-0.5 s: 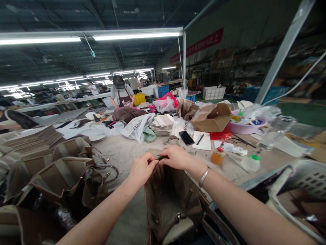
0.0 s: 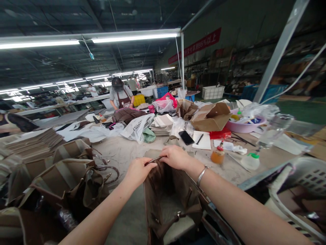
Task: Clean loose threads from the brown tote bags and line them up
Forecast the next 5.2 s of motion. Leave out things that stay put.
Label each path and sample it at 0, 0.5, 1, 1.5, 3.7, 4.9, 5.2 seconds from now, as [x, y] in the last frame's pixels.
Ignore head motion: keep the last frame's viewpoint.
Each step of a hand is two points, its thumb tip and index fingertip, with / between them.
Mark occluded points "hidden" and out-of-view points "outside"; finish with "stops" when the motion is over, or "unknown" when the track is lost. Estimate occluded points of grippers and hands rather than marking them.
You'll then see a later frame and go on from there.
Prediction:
brown tote bag: [172, 203] [173, 202] [170, 203] [169, 201] [155, 200] [155, 193] [154, 195]
left hand: [155, 164]/[156, 164] [153, 162]/[154, 168] [155, 166]/[156, 165] [151, 167]/[152, 169] [133, 196]/[132, 181] [137, 191]/[136, 182] [136, 189]/[136, 181]
right hand: [161, 159]/[161, 160] [161, 159]/[161, 161] [158, 158]/[161, 161] [160, 151]/[160, 161] [185, 216]/[179, 197] [152, 165]/[150, 159] [149, 170]/[145, 168]

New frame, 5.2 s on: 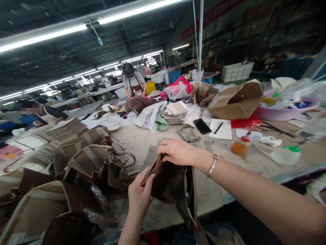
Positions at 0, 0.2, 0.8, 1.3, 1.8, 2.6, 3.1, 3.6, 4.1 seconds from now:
brown tote bag: [171, 182] [171, 185] [169, 183] [174, 183] [172, 182] [173, 183] [174, 182] [168, 173] [172, 182]
left hand: [153, 175]/[152, 167] [152, 175]/[152, 167] [152, 175]/[152, 167] [153, 176]/[152, 168] [154, 175]/[152, 170] [156, 177]/[153, 169] [160, 162]/[156, 168] [157, 158]/[154, 163] [154, 157]/[151, 164]
right hand: [165, 159]/[160, 156] [163, 164]/[160, 163] [161, 167]/[158, 166] [166, 155]/[167, 155] [166, 152]/[167, 152] [166, 151]/[169, 151] [166, 151]/[168, 150] [204, 147]/[205, 140] [207, 141]/[203, 140]

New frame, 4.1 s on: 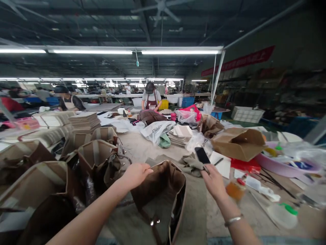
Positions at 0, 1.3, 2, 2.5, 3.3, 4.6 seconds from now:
brown tote bag: [160, 199] [156, 202] [160, 205] [156, 203] stops
grey-green wiping cloth: [190, 164] [160, 175] [164, 173] [157, 176] [157, 171] [158, 177]
right hand: [203, 170]/[199, 169] [156, 170]/[148, 168] [158, 164]/[160, 167] [146, 170]/[148, 173] [153, 168]/[153, 170] [151, 170]/[148, 171]

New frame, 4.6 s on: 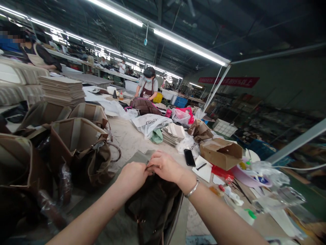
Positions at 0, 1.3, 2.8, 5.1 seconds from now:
brown tote bag: [154, 204] [157, 196] [159, 199] [155, 197]
grey-green wiping cloth: [157, 177] [188, 184] [192, 211] [192, 211]
left hand: [150, 170]/[143, 174] [156, 174]/[152, 167] [164, 165]/[159, 169] [168, 163]/[162, 166]
right hand: [151, 168]/[148, 170] [197, 167]/[193, 172] [178, 173]/[182, 171] [184, 236]/[202, 209]

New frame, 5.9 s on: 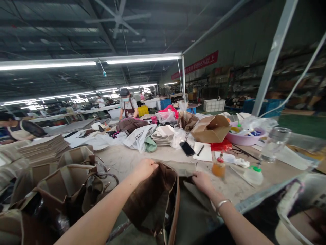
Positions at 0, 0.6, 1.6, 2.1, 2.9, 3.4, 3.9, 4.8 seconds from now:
grey-green wiping cloth: [192, 185] [174, 174] [171, 176] [183, 184] [180, 173] [179, 181] [169, 178] [185, 188]
left hand: [158, 166]/[154, 172] [156, 165]/[155, 170] [157, 165]/[155, 171] [158, 165]/[156, 171] [157, 165]/[155, 171] [157, 165]/[155, 170] [157, 166]/[156, 169] [133, 178]/[135, 177]
right hand: [194, 172]/[188, 172] [157, 160]/[161, 164] [159, 163]/[161, 164] [167, 155]/[168, 160] [168, 152]/[169, 157] [164, 157]/[165, 160] [161, 163]/[159, 164] [188, 168]/[187, 164]

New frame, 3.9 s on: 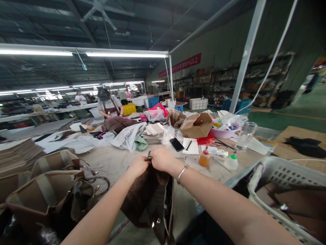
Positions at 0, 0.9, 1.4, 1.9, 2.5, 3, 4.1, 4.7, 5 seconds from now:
brown tote bag: [150, 199] [150, 202] [147, 194] [147, 197] [155, 189] [158, 193] [161, 183] stops
grey-green wiping cloth: [163, 174] [178, 181] [175, 176] [185, 176] [187, 172] [191, 156] [191, 156] [191, 156] hidden
left hand: [149, 164]/[149, 167] [125, 179]/[128, 178] [140, 168]/[137, 160] [149, 165]/[157, 161] [158, 164]/[163, 154] [160, 168]/[161, 165] [164, 164]/[164, 158] [164, 161]/[161, 162] [165, 159]/[162, 161]
right hand: [153, 160]/[152, 162] [178, 163]/[177, 159] [178, 164]/[176, 167] [187, 158]/[187, 154] [190, 153]/[188, 152] [174, 192]/[170, 162] [177, 168]/[173, 166] [179, 166]/[176, 168] [180, 164]/[178, 168]

